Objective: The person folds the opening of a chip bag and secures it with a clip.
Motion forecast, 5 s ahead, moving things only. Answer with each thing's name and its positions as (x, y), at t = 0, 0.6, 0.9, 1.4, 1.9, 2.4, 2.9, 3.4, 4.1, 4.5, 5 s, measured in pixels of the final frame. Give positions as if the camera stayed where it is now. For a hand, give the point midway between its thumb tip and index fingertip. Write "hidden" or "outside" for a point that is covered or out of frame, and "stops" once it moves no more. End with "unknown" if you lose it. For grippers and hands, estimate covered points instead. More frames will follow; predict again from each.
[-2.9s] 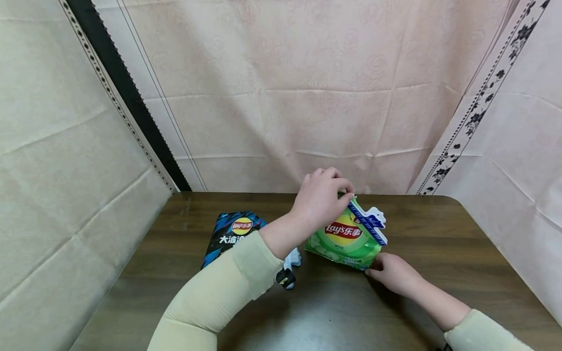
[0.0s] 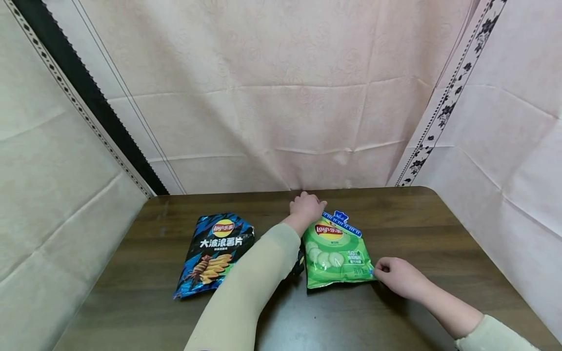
left hand: (320, 204) (316, 204) (311, 204) (299, 203) (274, 211) (263, 213) (245, 214) (231, 212) (225, 210) (223, 213) (222, 214)
right hand: (373, 275) (375, 268) (373, 256) (360, 246) (345, 255) (338, 259) (312, 274) (288, 285) (255, 288) (247, 290) (245, 290)

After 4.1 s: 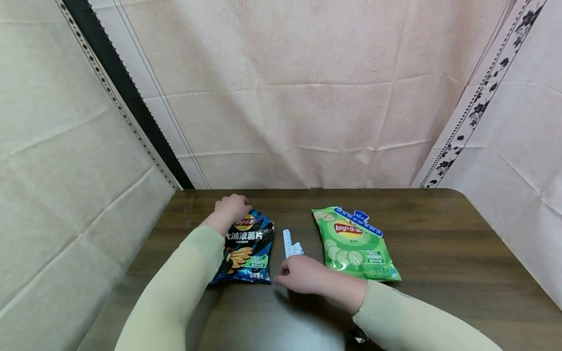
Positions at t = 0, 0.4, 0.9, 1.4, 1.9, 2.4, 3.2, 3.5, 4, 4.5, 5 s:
black and blue Lay's chip bag: (242, 246) (242, 245) (242, 246) (241, 244) (238, 245) (236, 244) (237, 237) (237, 234) (237, 236) stops
left hand: (247, 205) (244, 208) (244, 209) (241, 210) (239, 207) (238, 201) (239, 188) (236, 189) (233, 194) stops
right hand: (274, 282) (267, 282) (264, 283) (264, 281) (265, 282) (266, 284) (267, 279) (265, 273) (265, 270) (265, 265) (266, 240)

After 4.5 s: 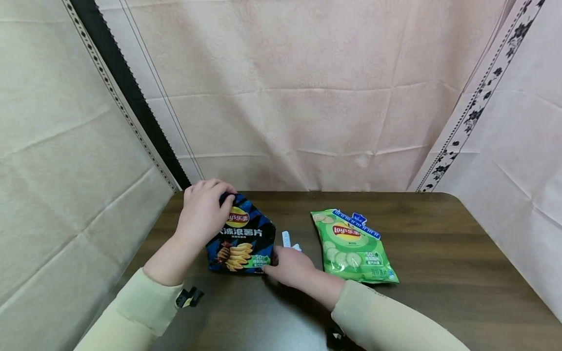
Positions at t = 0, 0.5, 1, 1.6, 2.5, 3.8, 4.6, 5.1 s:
right hand: (264, 265) (266, 241) (270, 229) stops

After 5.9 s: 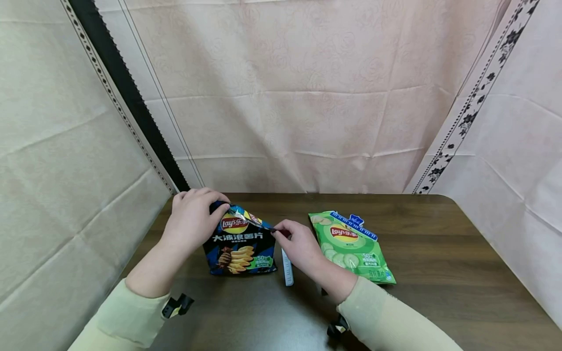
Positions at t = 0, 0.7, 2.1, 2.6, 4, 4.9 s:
right hand: (270, 233) (269, 233) (271, 231) (273, 231) (292, 252) (292, 254)

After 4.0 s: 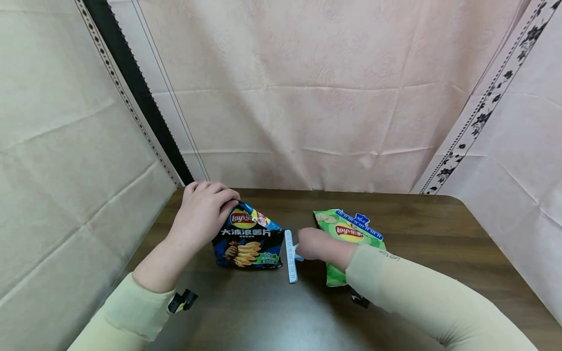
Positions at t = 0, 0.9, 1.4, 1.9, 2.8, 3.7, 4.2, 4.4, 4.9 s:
light blue bag clip: (292, 255) (293, 255) (293, 254) (294, 254) (294, 250) (299, 237) (299, 238) (299, 236) (299, 233)
right hand: (296, 249) (296, 252) (294, 247) (292, 245) (294, 243) (300, 232) stops

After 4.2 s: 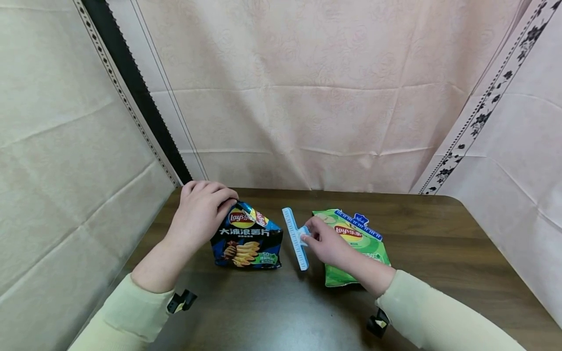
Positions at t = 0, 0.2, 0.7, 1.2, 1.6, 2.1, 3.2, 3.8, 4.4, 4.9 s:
light blue bag clip: (298, 238) (298, 236) (298, 233) (300, 229) (297, 232) (295, 238) (285, 234) (278, 230) (272, 226) (271, 226)
right hand: (300, 234) (300, 233) (301, 231) (303, 227) (300, 229) (298, 236) (287, 230) (280, 225) (273, 221) (273, 220)

